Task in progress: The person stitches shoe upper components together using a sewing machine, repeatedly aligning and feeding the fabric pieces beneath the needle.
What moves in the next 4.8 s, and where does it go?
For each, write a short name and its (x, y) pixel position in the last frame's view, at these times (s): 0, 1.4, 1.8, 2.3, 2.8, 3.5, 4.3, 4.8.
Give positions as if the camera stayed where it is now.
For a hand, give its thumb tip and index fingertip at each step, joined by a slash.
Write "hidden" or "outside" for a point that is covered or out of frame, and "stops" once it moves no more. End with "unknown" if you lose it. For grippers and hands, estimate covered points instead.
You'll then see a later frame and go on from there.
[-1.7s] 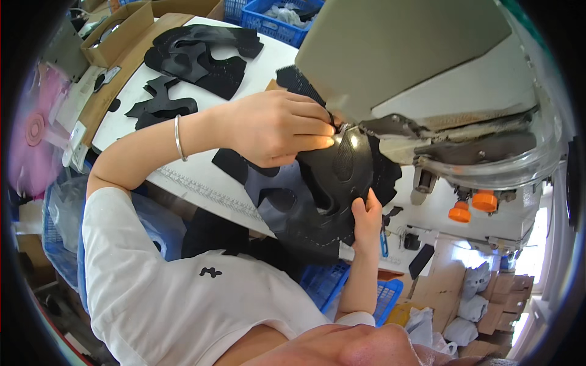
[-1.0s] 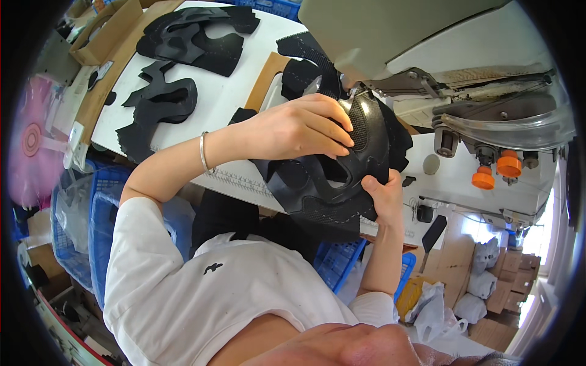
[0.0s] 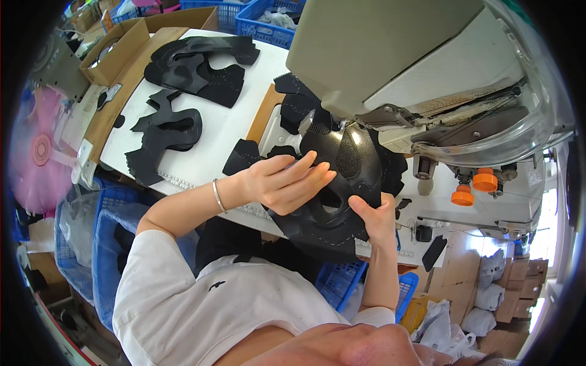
black shoe upper with stitched overlay: (337, 178) (336, 170) (339, 161) (332, 150) (332, 149) (326, 145) stops
left hand: (314, 173)/(326, 170) (327, 183)/(343, 150) (329, 190)/(335, 145) (306, 180)/(316, 161) (299, 163)/(310, 151) (313, 139)/(316, 131) (319, 142)/(322, 134) (322, 153)/(331, 140)
right hand: (351, 197)/(350, 196) (355, 176)/(354, 171) (345, 174)/(346, 172) (327, 164)/(327, 161) (330, 150)/(329, 151) (334, 146)/(328, 149) (350, 144)/(345, 145) (365, 132)/(359, 138)

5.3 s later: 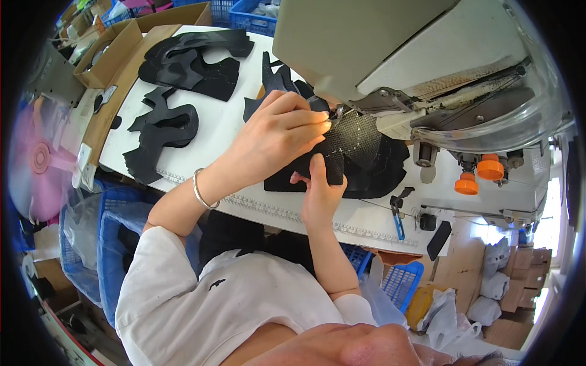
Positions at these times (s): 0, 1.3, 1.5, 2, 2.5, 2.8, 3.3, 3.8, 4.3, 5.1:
black shoe upper with stitched overlay: (330, 137) (327, 140) (328, 139) (327, 137) (322, 134) (314, 135) (319, 132) (323, 132) (319, 127) (317, 140)
left hand: (314, 144)/(325, 123) (312, 148)/(326, 129) (311, 144)/(325, 126) (298, 169)/(322, 131) (301, 144)/(323, 131) (295, 136)/(310, 127) (293, 143)/(314, 129) (307, 138)/(316, 124) (312, 140)/(322, 125) (290, 131)/(317, 127)
right hand: (316, 156)/(305, 157) (336, 149)/(335, 142) (315, 147)/(313, 140) (314, 148)/(319, 138) (322, 144)/(322, 138) (308, 143)/(306, 139) (307, 141)/(301, 140) (316, 139)/(311, 139) (320, 145)/(312, 148) (348, 138)/(344, 136)

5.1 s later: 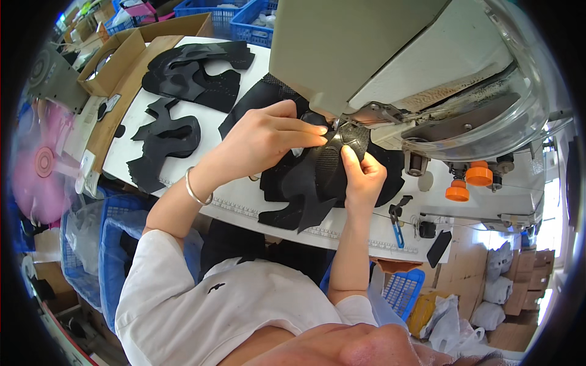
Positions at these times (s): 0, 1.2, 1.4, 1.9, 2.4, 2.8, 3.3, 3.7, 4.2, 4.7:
black shoe upper with stitched overlay: (316, 151) (314, 153) (316, 152) (315, 153) (319, 153) (319, 144) (325, 144) (327, 149) (319, 145) (311, 132)
left hand: (289, 143)/(316, 138) (299, 179)/(313, 172) (301, 182)/(311, 178) (310, 182)/(320, 181) (313, 166)/(324, 165) (315, 157)/(324, 153) (299, 146)/(316, 141) (300, 150)/(314, 133) (318, 187)/(326, 178) (322, 167)/(332, 158)
right hand: (346, 148)/(342, 147) (356, 185)/(365, 193) (354, 183)/(364, 191) (361, 180)/(356, 186) (371, 169)/(367, 177) (373, 162)/(370, 171) (362, 164)/(364, 173) (348, 168)/(349, 184) (345, 160)/(344, 180) (351, 141)/(348, 159)

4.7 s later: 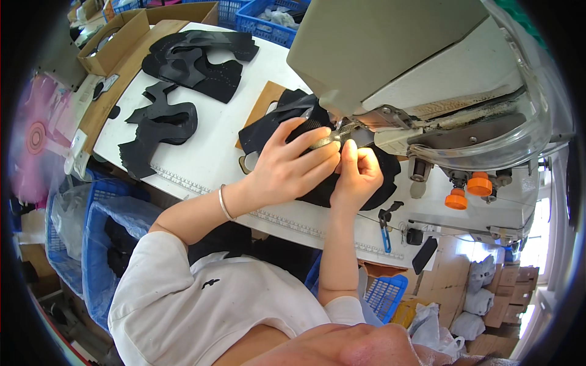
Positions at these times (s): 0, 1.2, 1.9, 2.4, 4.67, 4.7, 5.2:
black shoe upper with stitched overlay: (311, 130) (325, 116) (345, 130) (346, 129) (200, 65) stops
black cut-out overlay piece: (158, 125) (158, 125) (158, 125) (158, 125) (159, 125) (161, 123) (168, 158)
black mesh shoe upper panel: (330, 186) (330, 186) (330, 186) (330, 186) (322, 177) (324, 176) (328, 179)
left hand: (319, 165)/(330, 158) (321, 156)/(334, 143) (313, 131)/(321, 128) (330, 83)/(336, 68) (148, 98)/(158, 88) (146, 97)/(157, 86) (161, 134)/(167, 116)
right hand: (350, 143)/(346, 160) (364, 165)/(356, 146) (362, 150)/(359, 132) (354, 148)/(356, 130) (362, 154)/(374, 128) (362, 152)/(374, 127) (368, 148)/(384, 134)

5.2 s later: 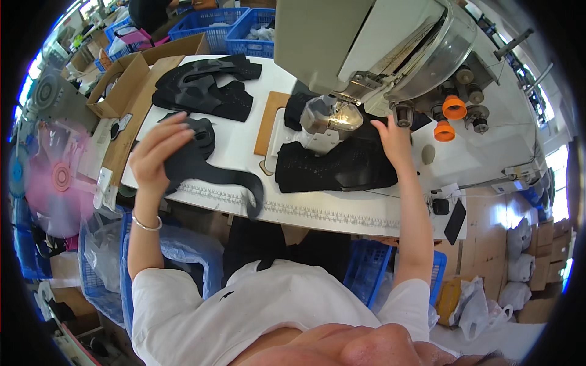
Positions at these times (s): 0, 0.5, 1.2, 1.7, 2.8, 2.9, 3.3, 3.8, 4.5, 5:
black cut-out overlay piece: (194, 169) (285, 211) (339, 163) (348, 162) (342, 148) (349, 156) (347, 147) (339, 152) stops
black mesh shoe upper panel: (341, 163) (325, 146) (327, 132) (341, 144) (336, 124) (345, 136) (346, 129) (343, 136) (341, 130) (335, 135)
left hand: (185, 148)/(188, 131) (260, 197)/(270, 185) (315, 158)/(327, 143) (334, 152)/(342, 132) (329, 143)/(332, 132) (327, 143)/(334, 133) (327, 137)/(320, 117) (324, 134)/(317, 119) (324, 133)/(317, 122) (333, 160)/(346, 142)
right hand: (373, 129)/(384, 113) (353, 141)/(364, 137) (368, 133)/(373, 130) (372, 133)/(375, 123) (397, 147)/(409, 135) (389, 161)/(397, 148) (386, 165)/(399, 154) (363, 157)/(365, 161) (363, 156)/(379, 150) (363, 155)/(372, 143)

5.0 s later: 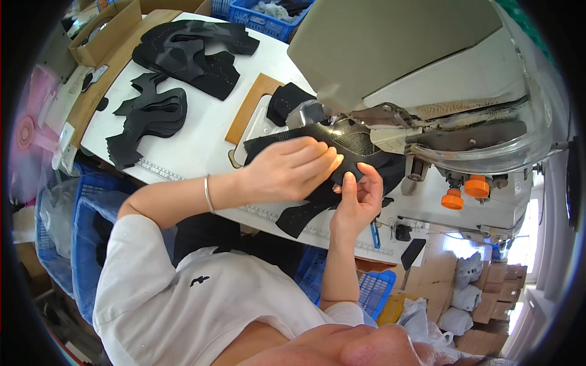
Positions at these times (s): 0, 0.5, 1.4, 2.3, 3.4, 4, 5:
black cut-out overlay piece: (331, 172) (332, 165) (316, 182) (314, 188) (323, 182) (322, 177) (319, 167)
black mesh shoe upper panel: (330, 156) (310, 155) (303, 150) (312, 168) (315, 167) (316, 163) (325, 165)
left hand: (313, 173)/(334, 158) (334, 178)/(343, 153) (301, 141)/(315, 137) (309, 177)/(324, 170) (308, 170)/(317, 165) (305, 157)/(319, 152) (319, 185)/(324, 141)
right hand: (346, 174)/(358, 163) (356, 168)/(363, 156) (357, 158)/(359, 160) (341, 194)/(340, 188) (339, 189)/(339, 188) (339, 183)/(341, 182) (334, 168)/(334, 164)

